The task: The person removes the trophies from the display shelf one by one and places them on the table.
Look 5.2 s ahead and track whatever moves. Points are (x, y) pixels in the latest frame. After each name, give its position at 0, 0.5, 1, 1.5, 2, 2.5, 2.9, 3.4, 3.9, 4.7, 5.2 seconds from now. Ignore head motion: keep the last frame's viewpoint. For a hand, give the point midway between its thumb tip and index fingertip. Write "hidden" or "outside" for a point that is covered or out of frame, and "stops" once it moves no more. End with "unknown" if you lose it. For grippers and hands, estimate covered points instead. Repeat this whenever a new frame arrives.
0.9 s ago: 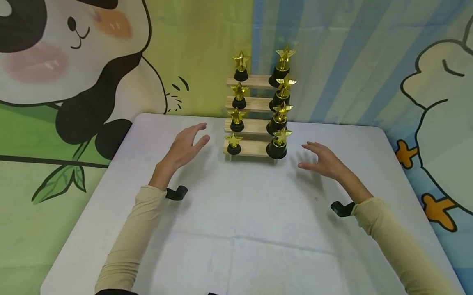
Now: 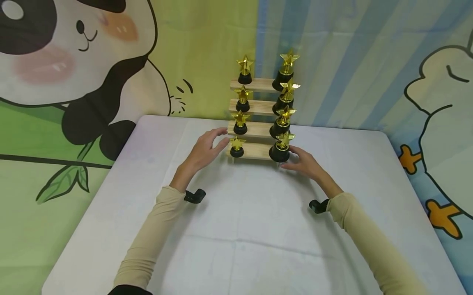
small gold star trophy: (236, 148) (236, 148) (236, 148) (237, 149) (239, 149) (239, 150) (241, 152) (241, 154) (244, 157) (263, 175) (275, 181)
left hand: (226, 133) (231, 136) (235, 138) (237, 139) (239, 141) (239, 142) (241, 144) (240, 146) (244, 151) (265, 168) (277, 175)

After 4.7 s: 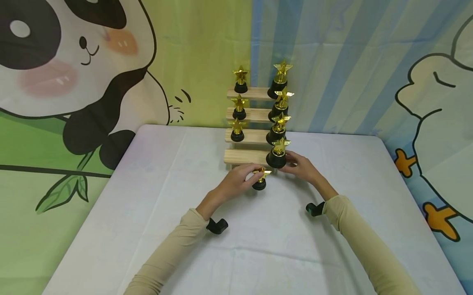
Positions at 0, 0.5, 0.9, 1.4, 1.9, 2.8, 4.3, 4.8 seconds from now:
small gold star trophy: (260, 179) (271, 185) (277, 188) (284, 192) stops
left hand: (262, 173) (274, 179) (280, 182) (289, 187) (290, 188) (287, 192) (284, 172) (283, 159)

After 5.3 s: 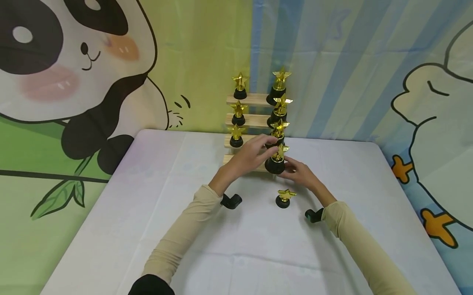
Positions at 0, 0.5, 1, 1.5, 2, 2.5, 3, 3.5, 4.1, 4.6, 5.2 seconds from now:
large gold star trophy: (276, 160) (276, 160) (277, 160) (277, 160) (277, 160) (275, 159) (266, 166) (260, 173) (259, 188) (259, 195) (258, 197)
left hand: (276, 146) (281, 145) (282, 147) (283, 148) (283, 148) (280, 146) (270, 153) (266, 162) (266, 179) (264, 185) (264, 189)

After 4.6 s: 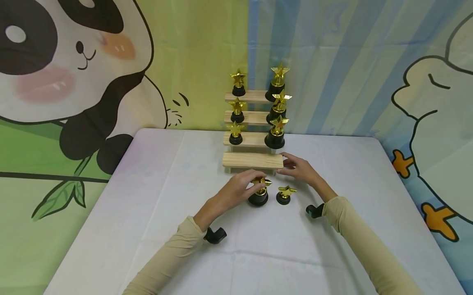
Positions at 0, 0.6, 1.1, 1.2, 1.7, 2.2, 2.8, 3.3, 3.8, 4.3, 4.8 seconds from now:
left hand: (264, 183) (264, 187) (262, 188) (262, 188) (260, 192) (259, 186) (256, 161) (273, 133) (280, 117) stops

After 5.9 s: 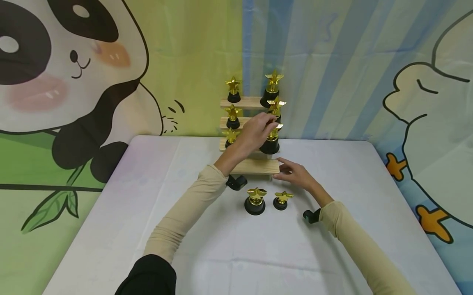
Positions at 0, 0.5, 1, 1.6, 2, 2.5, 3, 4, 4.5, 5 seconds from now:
large gold star trophy: (271, 139) (256, 146) (242, 161) (230, 177) (225, 187) (226, 197) (225, 202) stops
left hand: (275, 121) (259, 128) (242, 145) (229, 165) (225, 174) (226, 185) (224, 191) stops

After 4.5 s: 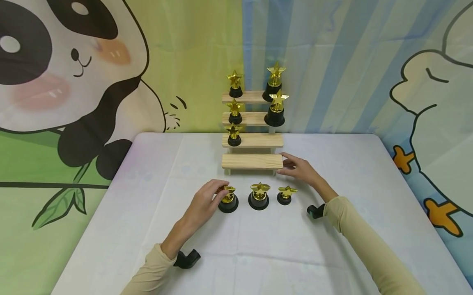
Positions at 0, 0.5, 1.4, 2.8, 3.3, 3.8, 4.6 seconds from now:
left hand: (226, 190) (226, 190) (226, 190) (210, 153) (208, 128) (222, 118) (234, 124)

